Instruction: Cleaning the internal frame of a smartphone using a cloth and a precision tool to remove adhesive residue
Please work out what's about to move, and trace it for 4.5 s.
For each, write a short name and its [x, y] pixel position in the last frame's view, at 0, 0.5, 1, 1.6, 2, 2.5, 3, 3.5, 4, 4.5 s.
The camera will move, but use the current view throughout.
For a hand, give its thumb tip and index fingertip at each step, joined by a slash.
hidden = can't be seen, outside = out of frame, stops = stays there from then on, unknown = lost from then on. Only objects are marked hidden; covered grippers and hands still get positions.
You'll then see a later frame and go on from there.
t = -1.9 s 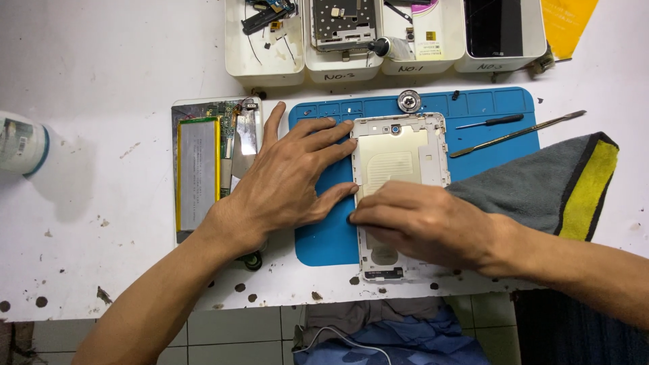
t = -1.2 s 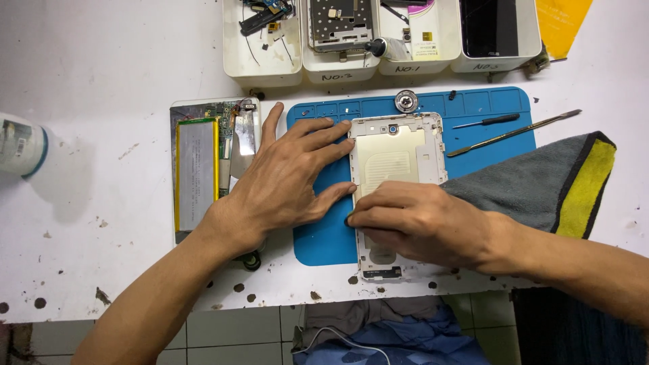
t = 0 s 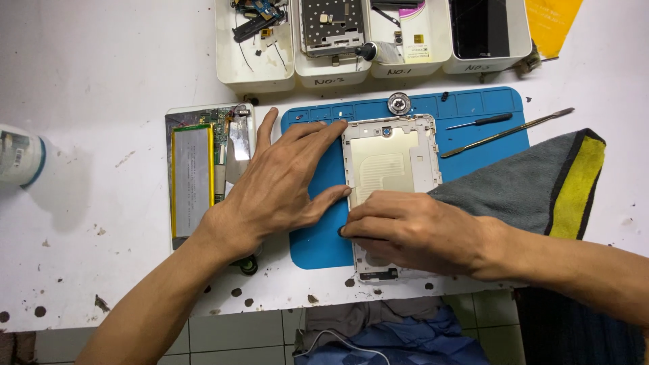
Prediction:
left hand: [343, 192]/[343, 121] [342, 193]/[343, 128] [346, 191]/[348, 143] stops
right hand: [359, 246]/[342, 234] [357, 235]/[341, 223] [361, 228]/[348, 214] [367, 260]/[351, 251] [367, 256]/[351, 249] [363, 261]/[352, 254] [359, 224]/[348, 211] [358, 229]/[347, 213] [357, 227]/[347, 213] [355, 223]/[346, 209]

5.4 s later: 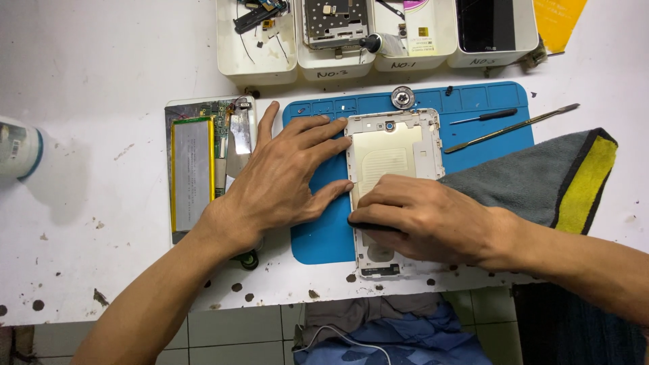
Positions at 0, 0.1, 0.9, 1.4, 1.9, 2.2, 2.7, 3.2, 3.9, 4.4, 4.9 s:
grey and yellow microfiber cloth: [536, 184] [536, 186] [532, 188] [530, 189] [527, 189] [526, 189] [525, 190] [530, 188] stops
right hand: [361, 232]/[350, 219] [365, 251]/[351, 233] [368, 262]/[357, 256] [365, 268]/[368, 259] [372, 265]/[365, 265] [373, 266]/[372, 268] [366, 257]/[382, 258] [380, 243]/[346, 247] [372, 256]/[352, 254] [374, 264]/[359, 268] [370, 269]/[356, 268]

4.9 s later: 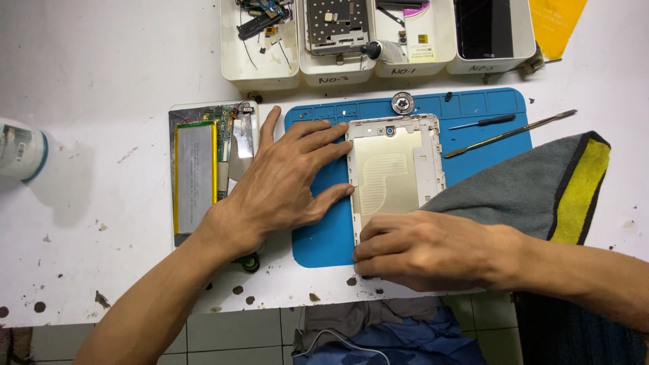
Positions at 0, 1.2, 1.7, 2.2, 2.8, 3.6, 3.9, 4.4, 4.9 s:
grey and yellow microfiber cloth: [528, 193] [536, 189] [555, 201] [552, 233] [498, 230] [561, 245] [568, 261] [566, 257] [559, 260]
flat metal spudger tool: [511, 133] [511, 133] [511, 133] [511, 133] [511, 133] [511, 133] [511, 133] [499, 138] [497, 147]
left hand: [351, 191]/[350, 145] [351, 190]/[352, 144] [348, 189]/[353, 146] [357, 229]/[349, 188] [362, 248]/[355, 216] [441, 265]/[454, 249] [425, 308]/[432, 296] [416, 307]/[426, 297] [409, 322]/[419, 323]
right hand: [370, 271]/[357, 271] [367, 233]/[356, 226] [373, 216]/[363, 208] [411, 196]/[391, 171] [471, 227]/[452, 195] [570, 266]/[540, 251] [543, 193]/[523, 168] [509, 131]/[492, 107] [518, 151]/[498, 136]

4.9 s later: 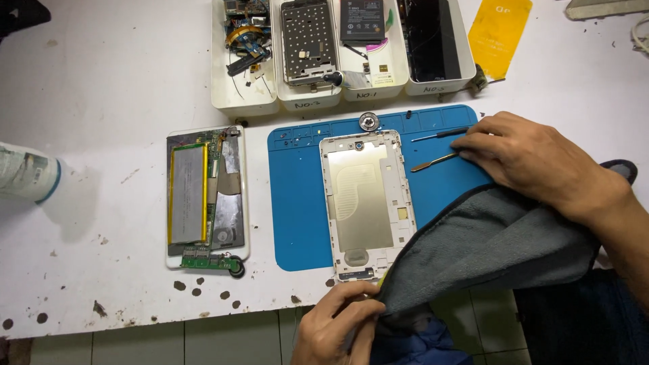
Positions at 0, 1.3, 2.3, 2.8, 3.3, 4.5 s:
grey and yellow microfiber cloth: [497, 243] [487, 230] [486, 226] [498, 222] [482, 213] [450, 233]
flat metal spudger tool: [454, 155] [426, 277] [432, 270] [417, 217] [412, 212] [419, 212]
left hand: [374, 310]/[382, 311] [349, 263]/[340, 242] [361, 289]/[359, 284] [355, 266]/[350, 243] [355, 274]/[354, 261] [344, 250]/[348, 222]
right hand: [469, 156]/[451, 145] [423, 287]/[406, 264] [423, 276]/[402, 258] [397, 225]/[376, 208] [400, 219]/[368, 206] [430, 231]/[411, 210]

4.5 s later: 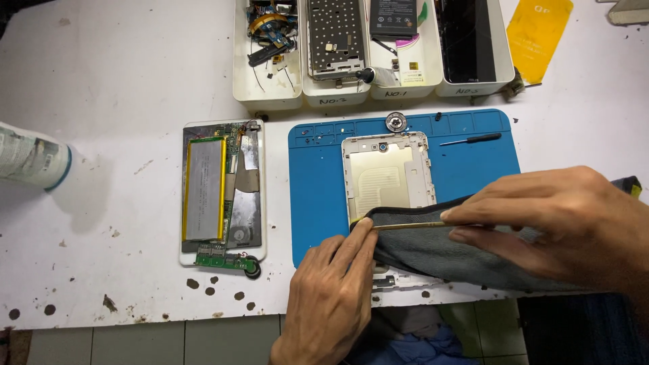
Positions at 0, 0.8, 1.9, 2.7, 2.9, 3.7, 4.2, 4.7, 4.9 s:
grey and yellow microfiber cloth: [487, 248] [494, 232] [483, 228] [482, 226] [485, 222] [501, 221] [498, 222] [487, 225] [486, 226]
left hand: [369, 258]/[374, 229] [356, 275]/[351, 167] [353, 272]/[348, 167] [351, 265]/[349, 168] stops
right hand: [464, 246]/[445, 222] [392, 236]/[374, 224] [394, 231]/[377, 224] [395, 233]/[376, 224] [394, 229]/[375, 220] [395, 232]/[377, 225] [395, 227]/[375, 222] stops

